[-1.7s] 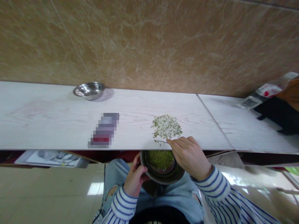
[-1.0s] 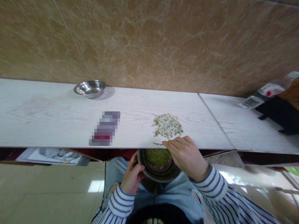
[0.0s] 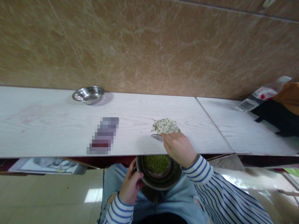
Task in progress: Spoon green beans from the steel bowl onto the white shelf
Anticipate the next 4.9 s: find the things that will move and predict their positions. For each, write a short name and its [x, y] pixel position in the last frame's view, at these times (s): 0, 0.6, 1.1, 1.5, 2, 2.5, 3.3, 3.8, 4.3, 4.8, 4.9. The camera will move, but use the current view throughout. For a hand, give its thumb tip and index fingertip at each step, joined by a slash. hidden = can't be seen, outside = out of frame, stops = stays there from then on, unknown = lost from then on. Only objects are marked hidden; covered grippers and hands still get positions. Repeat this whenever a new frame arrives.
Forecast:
small metal spoon: [159, 136] [163, 132] [161, 136] [165, 140] [168, 143] [170, 147] [166, 142] [165, 143] stops
right hand: [165, 140]/[161, 136] [170, 136]/[165, 131] [168, 142]/[164, 137] [173, 147]/[167, 140] [176, 150]/[171, 144] [179, 154]/[173, 147] [175, 149]/[169, 142] [173, 150]/[168, 143] [174, 148]/[168, 141] [172, 149]/[166, 142] [172, 148]/[166, 141]

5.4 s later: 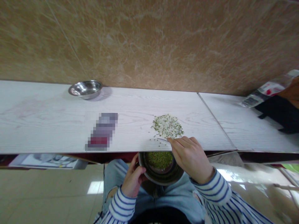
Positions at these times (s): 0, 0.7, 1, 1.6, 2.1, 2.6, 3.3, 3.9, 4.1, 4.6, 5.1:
large steel bowl of green beans: [161, 167] [161, 166] [161, 166] [160, 166] [159, 166] [160, 166] [157, 166] [153, 165] stops
small metal spoon: [165, 139] [167, 135] [167, 134] [165, 137] [163, 136] [164, 137] [159, 133] [153, 135] [154, 140] [156, 151] [160, 150]
left hand: [145, 167]/[141, 153] [144, 167]/[140, 153] [144, 167]/[140, 153] [144, 167]/[140, 153] [143, 167]/[139, 153] [143, 167]/[140, 153] [140, 167]/[136, 152] [137, 166]/[133, 152] [137, 166]/[133, 152] [142, 167]/[138, 152] [140, 170]/[136, 155]
right hand: [173, 147]/[167, 140] [175, 142]/[170, 135] [175, 141]/[169, 134] [173, 145]/[167, 137] [171, 142]/[166, 135] [172, 144]/[166, 136] [166, 140]/[161, 133] [161, 139]/[155, 135] [162, 143]/[156, 140] [165, 155]/[159, 151] [169, 156]/[163, 149]

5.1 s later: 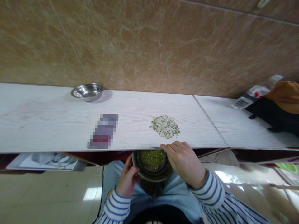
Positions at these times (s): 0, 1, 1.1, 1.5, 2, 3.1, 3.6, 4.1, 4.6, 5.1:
large steel bowl of green beans: [153, 164] [165, 164] [165, 165] [167, 167] [167, 172] [170, 165] stops
small metal spoon: [158, 147] [187, 126] [188, 128] [179, 134] [171, 130] [187, 122] [188, 127] [188, 131] [186, 136] [185, 132]
left hand: [140, 168]/[135, 153] [150, 165]/[144, 153] [150, 165]/[145, 152] [151, 168]/[146, 155] [153, 182]/[145, 161] [157, 166]/[150, 153] [158, 164]/[152, 152] stops
right hand: [166, 152]/[161, 146] [194, 131]/[190, 127] [196, 131]/[190, 129] [186, 133]/[180, 132] [177, 127]/[172, 127] [193, 126]/[190, 123] [195, 132]/[190, 128] [196, 135]/[190, 132] [195, 140]/[188, 136] [193, 136]/[187, 133]

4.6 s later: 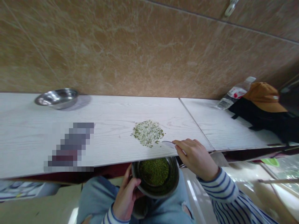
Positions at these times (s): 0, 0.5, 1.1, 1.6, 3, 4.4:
small metal spoon: [170, 142] [168, 138] [166, 140] [164, 140] [161, 145] [161, 143]
right hand: [179, 147]/[172, 142] [176, 142]/[171, 138] [175, 144]/[169, 140] [172, 143]/[167, 140] [169, 146]/[163, 144] [169, 144]/[164, 143]

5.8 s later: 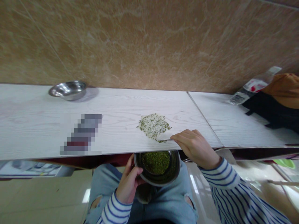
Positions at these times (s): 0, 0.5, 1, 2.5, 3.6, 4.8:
small metal spoon: [167, 140] [165, 139] [164, 137] [162, 146] [154, 130] [161, 124]
right hand: [176, 141]/[171, 139] [173, 140]/[169, 138] [172, 139]/[167, 137] [172, 147]/[164, 146] [161, 132]/[157, 129] [169, 127]/[165, 124]

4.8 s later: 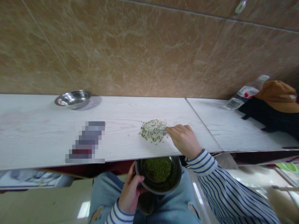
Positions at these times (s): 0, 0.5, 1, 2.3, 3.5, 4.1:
small metal spoon: [162, 130] [150, 126] [153, 133] [161, 147] [166, 143] [169, 140]
right hand: [170, 133]/[165, 130] [156, 127]/[152, 126] [160, 135]/[154, 135] [169, 150]/[164, 147] [175, 147]/[170, 143] [177, 144]/[172, 140]

